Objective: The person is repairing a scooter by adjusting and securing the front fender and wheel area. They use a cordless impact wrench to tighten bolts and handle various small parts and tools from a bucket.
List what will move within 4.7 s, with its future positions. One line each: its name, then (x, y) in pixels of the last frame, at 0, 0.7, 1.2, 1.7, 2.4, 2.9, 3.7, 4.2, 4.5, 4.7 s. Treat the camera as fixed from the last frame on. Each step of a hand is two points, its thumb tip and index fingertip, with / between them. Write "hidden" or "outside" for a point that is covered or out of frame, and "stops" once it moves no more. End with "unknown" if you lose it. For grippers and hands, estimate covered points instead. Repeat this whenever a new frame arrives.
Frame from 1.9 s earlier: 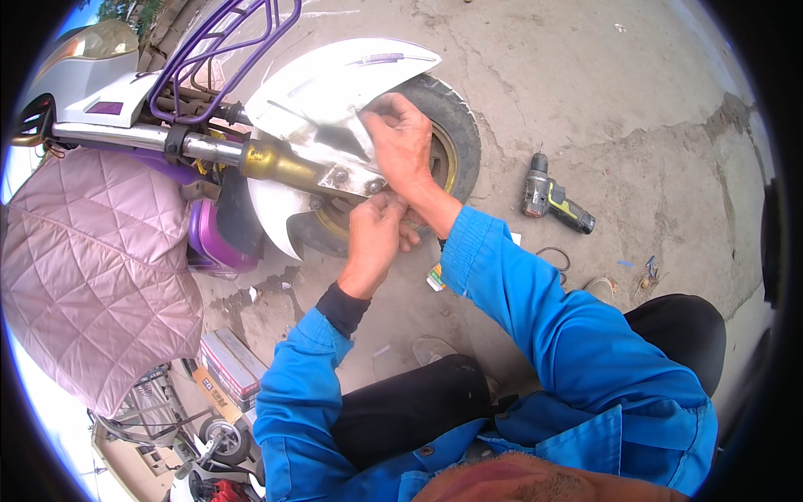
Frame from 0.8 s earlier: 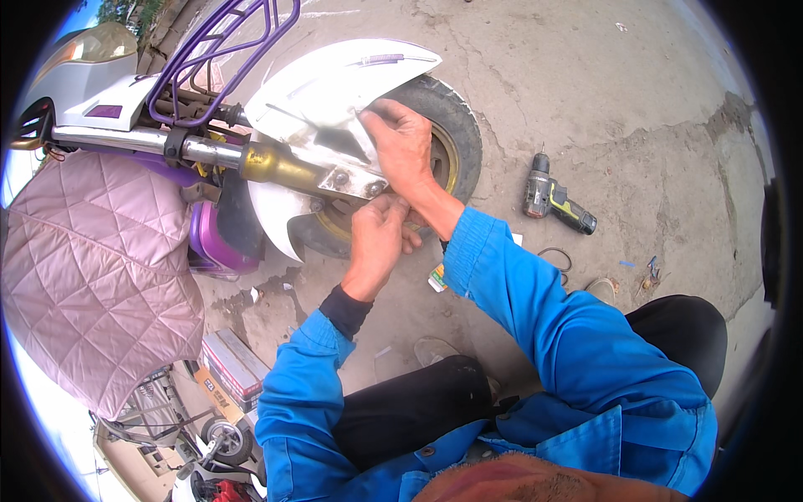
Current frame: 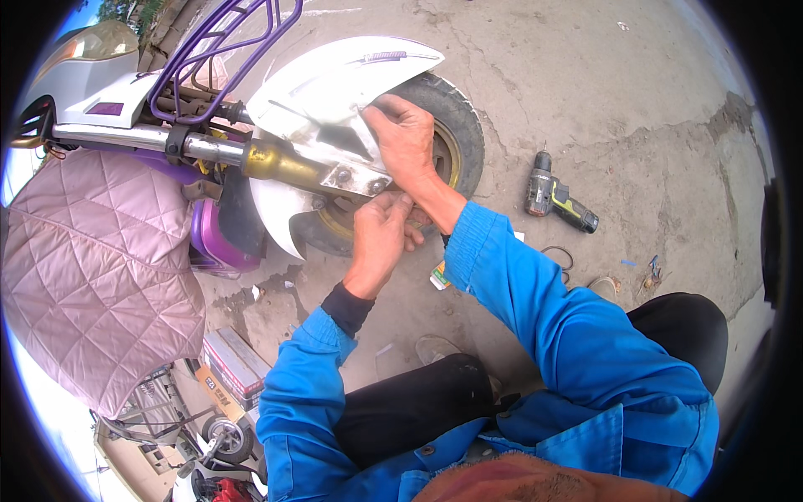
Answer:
right hand: (366, 111)/(361, 108) (367, 106)/(364, 100) (364, 109)/(379, 95) (382, 140)/(378, 132) (379, 104)/(380, 97) (387, 107)/(394, 93) (354, 110)/(353, 103) (370, 116)/(362, 110) (365, 117)/(369, 106) (362, 118)/(366, 107)

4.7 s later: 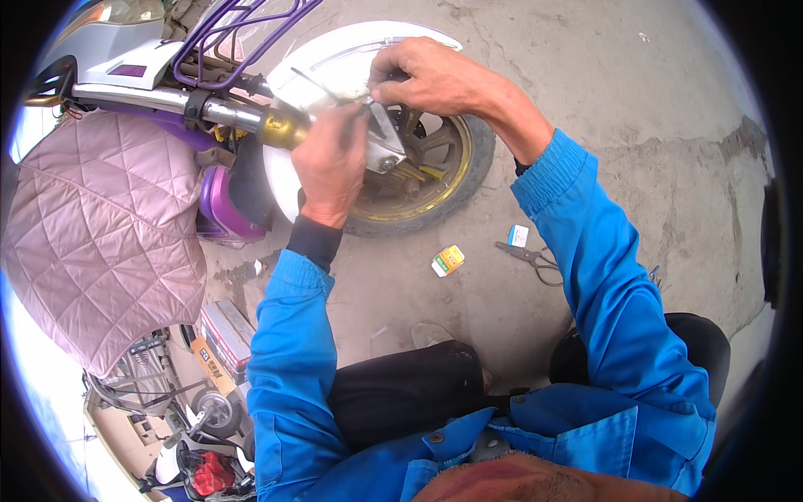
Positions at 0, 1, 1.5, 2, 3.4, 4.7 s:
left hand: (360, 115)/(356, 106) (363, 119)/(359, 108) (362, 111)/(349, 104) (358, 122)/(354, 130) (358, 109)/(358, 118) (369, 130)/(360, 125)
right hand: (379, 97)/(383, 87) (371, 103)/(379, 99) (364, 104)/(364, 96) (371, 127)/(355, 115) (373, 111)/(379, 88) (380, 80)/(369, 86)

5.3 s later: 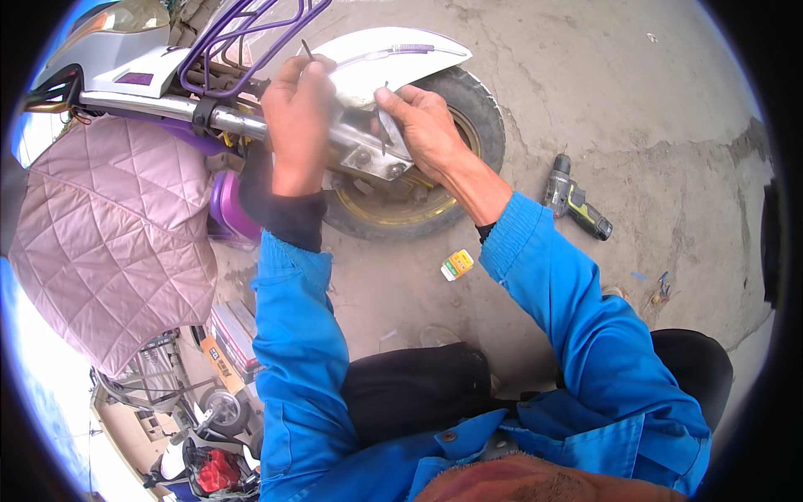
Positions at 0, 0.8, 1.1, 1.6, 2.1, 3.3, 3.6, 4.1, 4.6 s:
left hand: (321, 63)/(332, 65) (364, 127)/(375, 105) (365, 118)/(377, 104) (364, 83)/(361, 90) (358, 101)/(358, 105) (361, 103)/(364, 98) (364, 85)/(366, 84) (359, 111)/(364, 111) (363, 100)/(370, 99)

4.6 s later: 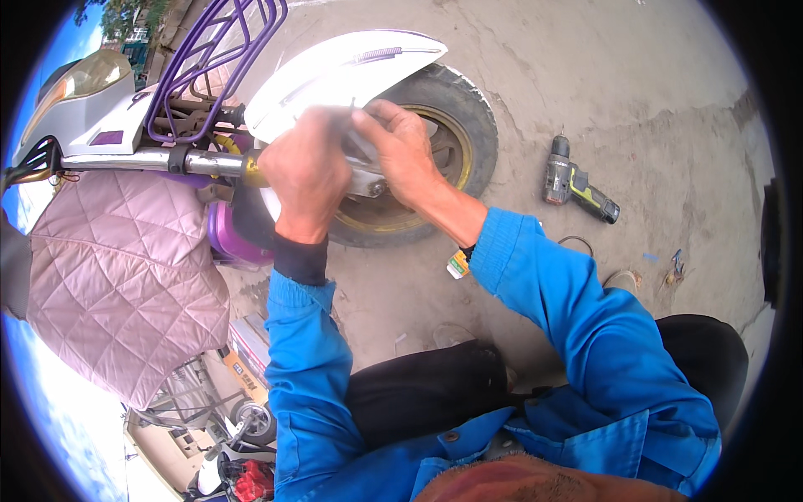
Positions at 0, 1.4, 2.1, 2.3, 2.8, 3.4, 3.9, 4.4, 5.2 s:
large metal scissors: hidden (537, 266) (549, 252) (548, 249) (537, 215) (351, 110) (344, 119) (353, 106) (405, 100)
black zip tie: hidden (310, 122) (267, 106) (308, 132) (315, 131) (296, 124) (295, 120) (292, 123) hidden
left hand: (333, 117)/(339, 116) (301, 118)/(305, 105) (283, 113)/(290, 109) (307, 135)/(306, 129) (327, 150)/(329, 144) (289, 129)/(285, 120) (286, 133)/(286, 120) (282, 129)/(280, 117) (329, 136)/(325, 129)
right hand: (356, 114)/(348, 121) (432, 141)/(439, 130) (571, 254)/(564, 240) (570, 250)/(565, 241) (567, 219)/(562, 186) (425, 118)/(417, 57) (414, 121)/(403, 67) (412, 84)/(402, 58) (443, 107)/(432, 55)

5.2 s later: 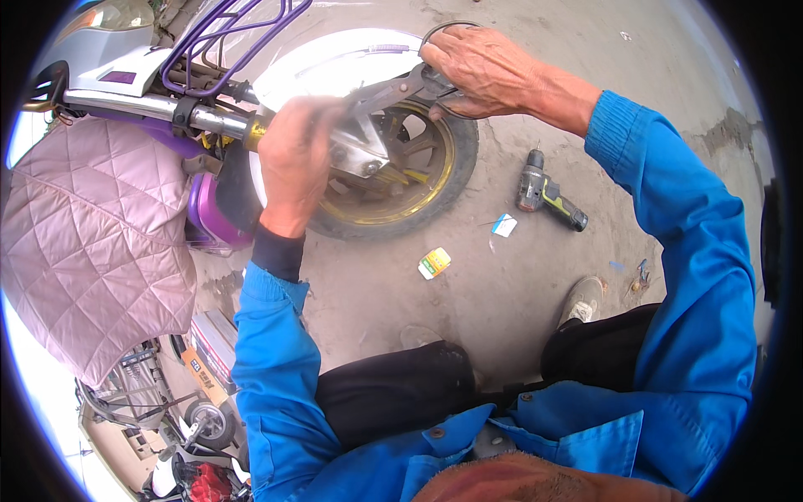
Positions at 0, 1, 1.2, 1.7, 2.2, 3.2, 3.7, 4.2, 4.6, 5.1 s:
large metal scissors: (414, 85) (405, 83) (435, 94) (506, 247) (497, 247) stops
white scooter front fender: (343, 63) (343, 63) (343, 63) (376, 54) (384, 52) (371, 50) (369, 53) (360, 60) (357, 61) (353, 61)
left hand: (336, 111)/(334, 103) (332, 110)/(332, 104) (342, 162)/(338, 152) (304, 209)/(265, 199) (301, 203)/(264, 196) (299, 212)/(269, 200) (299, 213)/(271, 201) stops
right hand: (438, 104)/(436, 57) (442, 84)/(429, 59) (473, 92)/(460, 74) (531, 243)/(519, 233) (464, 133)/(474, 123) (444, 55)/(440, 59) (444, 55)/(440, 59) (439, 56)/(433, 63) (438, 58)/(432, 63) (432, 62)/(423, 68)

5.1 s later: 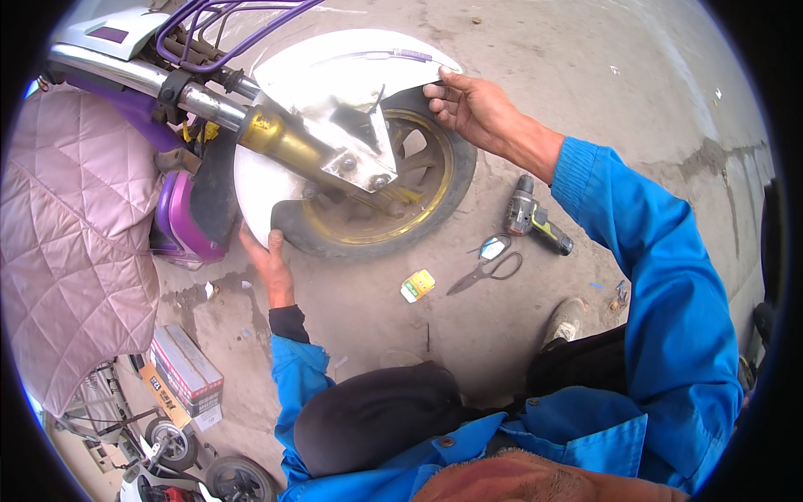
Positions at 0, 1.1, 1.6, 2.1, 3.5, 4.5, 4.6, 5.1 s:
white scooter front fender: (354, 67) (354, 67) (355, 66) (357, 66) (368, 60) (375, 62) stops
left hand: (276, 230)/(247, 215) (276, 229)/(248, 215) (273, 229)/(249, 214) (272, 229)/(250, 213) (340, 112)/(360, 80) (353, 119)/(365, 108) (353, 117)/(364, 108) (361, 115)/(374, 102)
right hand: (445, 77)/(434, 83) (415, 84)/(405, 92) (396, 88)/(390, 99) (380, 109)/(373, 112) (387, 90)/(383, 107) (369, 121)/(358, 109) stops

